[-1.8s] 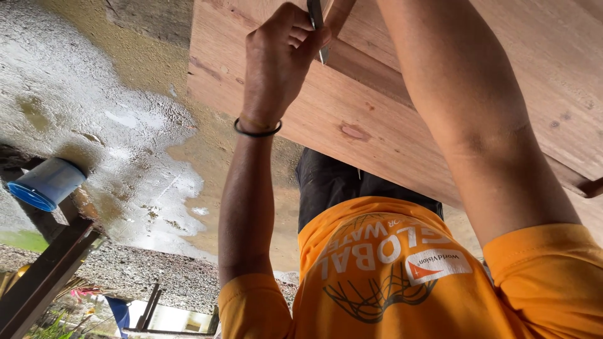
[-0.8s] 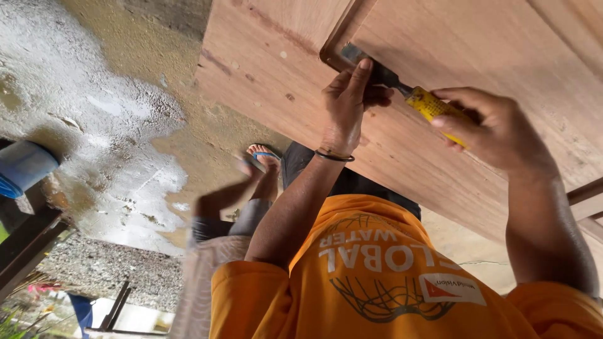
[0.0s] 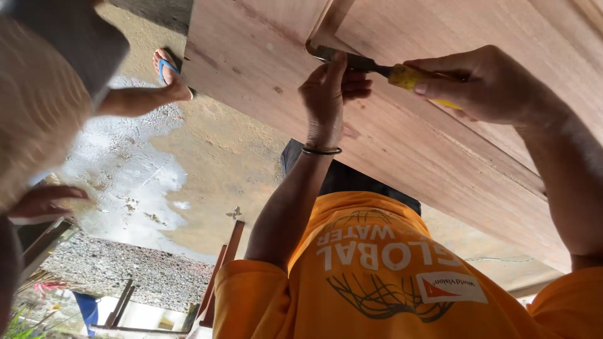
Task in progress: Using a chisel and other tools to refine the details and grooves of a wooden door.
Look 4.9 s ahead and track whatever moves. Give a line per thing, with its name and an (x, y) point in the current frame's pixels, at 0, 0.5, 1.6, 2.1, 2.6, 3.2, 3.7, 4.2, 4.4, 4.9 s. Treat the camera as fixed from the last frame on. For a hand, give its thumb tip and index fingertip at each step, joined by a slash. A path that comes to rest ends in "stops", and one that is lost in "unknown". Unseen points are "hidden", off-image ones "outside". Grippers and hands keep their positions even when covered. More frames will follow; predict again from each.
yellow-handled chisel: (391, 73) (385, 70) (423, 84) (448, 103) (457, 144) (532, 236) outside outside outside (601, 236)
left hand: (343, 56)/(357, 66) (338, 51)/(351, 62) (302, 20)/(294, 23) (375, 137)/(391, 111) (382, 109)/(373, 86) (476, 196)/(512, 178) (515, 219)/(554, 202) (510, 205)/(516, 176) (523, 224)/(545, 198) (573, 212)/(576, 220)
right hand: (424, 91)/(407, 68) (413, 86)/(399, 67) (443, 111)/(432, 85) (462, 134)/(454, 107) (462, 175)/(468, 151) (523, 258)/(534, 241) (602, 294)/outside outside/(600, 258) outside/(601, 244) outside

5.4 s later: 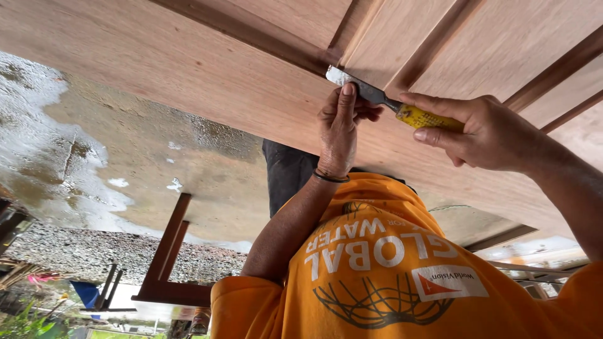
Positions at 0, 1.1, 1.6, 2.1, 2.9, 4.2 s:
yellow-handled chisel: (400, 110) (356, 92) (363, 89) (336, 75) (320, 54) (371, 55)
left hand: (348, 88)/(366, 100) (305, 69)/(326, 80) (307, 66)/(329, 75) (280, 52)/(305, 62) (260, 26)/(285, 33) (282, 30)/(283, 12)
right hand: (420, 141)/(398, 92) (376, 120)/(358, 78) (385, 118)/(365, 74) (362, 101)/(341, 57) (334, 83)/(308, 41) (389, 86)/(374, 29)

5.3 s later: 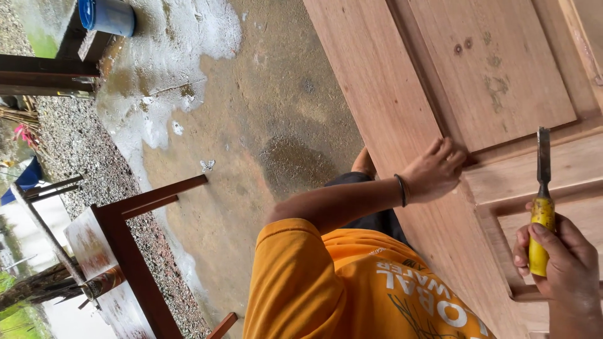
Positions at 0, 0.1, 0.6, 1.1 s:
yellow-handled chisel: (544, 198) (538, 202) (501, 231) (498, 226)
left hand: (456, 173)/(457, 165) (458, 182)/(463, 175) (434, 176)/(448, 151) (468, 194)/(467, 206)
right hand: (534, 226)/(527, 210) (531, 230)/(521, 214) (502, 254)/(508, 220) (506, 245)/(506, 209)

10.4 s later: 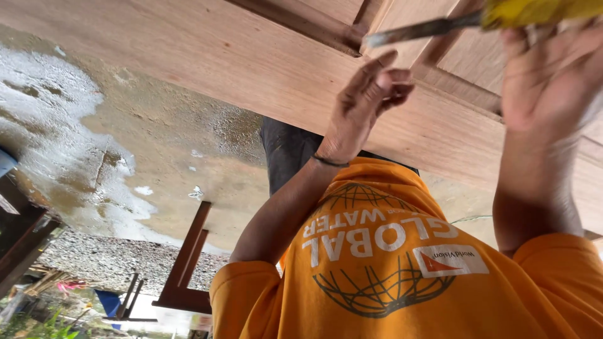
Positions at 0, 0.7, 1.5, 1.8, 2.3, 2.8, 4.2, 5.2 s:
yellow-handled chisel: (485, 17) (413, 97) (407, 79) (402, 75) (406, 77) (415, 79) (390, 58) (369, 51)
left hand: (386, 84)/(395, 57) (373, 65)/(372, 68) (362, 56)/(366, 64) (355, 53)/(359, 65) (362, 57)/(365, 66) (363, 54)/(369, 65) (333, 40)/(344, 53) (312, 33)/(326, 47)
right hand: outside (430, 112)/(419, 110) (424, 86)/(403, 64) (412, 86)/(396, 61) (420, 95)/(404, 63) (435, 85)/(404, 61) (406, 60)/(373, 43) (385, 52)/(353, 35)

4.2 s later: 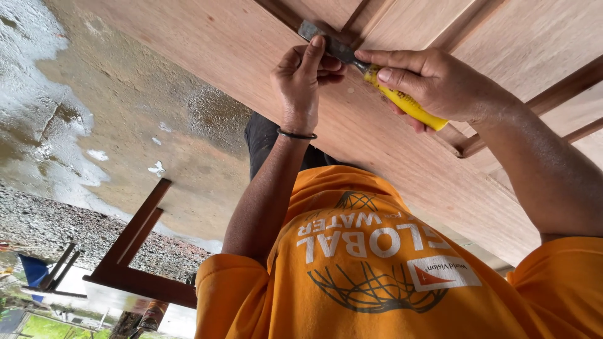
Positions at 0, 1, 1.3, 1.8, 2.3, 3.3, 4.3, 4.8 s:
yellow-handled chisel: (368, 72) (350, 59) (353, 59) (343, 52) (338, 42) (325, 31) (300, 1) outside
left hand: (319, 39)/(327, 56) (299, 27)/(311, 45) (303, 27)/(313, 43) (293, 20)/(304, 39) (284, 11)/(298, 29) outside/(286, 18) outside outside
right hand: (382, 76)/(356, 53) (364, 64)/(339, 40) (368, 62)/(340, 39) (357, 54)/(330, 32) (350, 43)/(321, 19) (337, 28)/(310, 8) outside outside

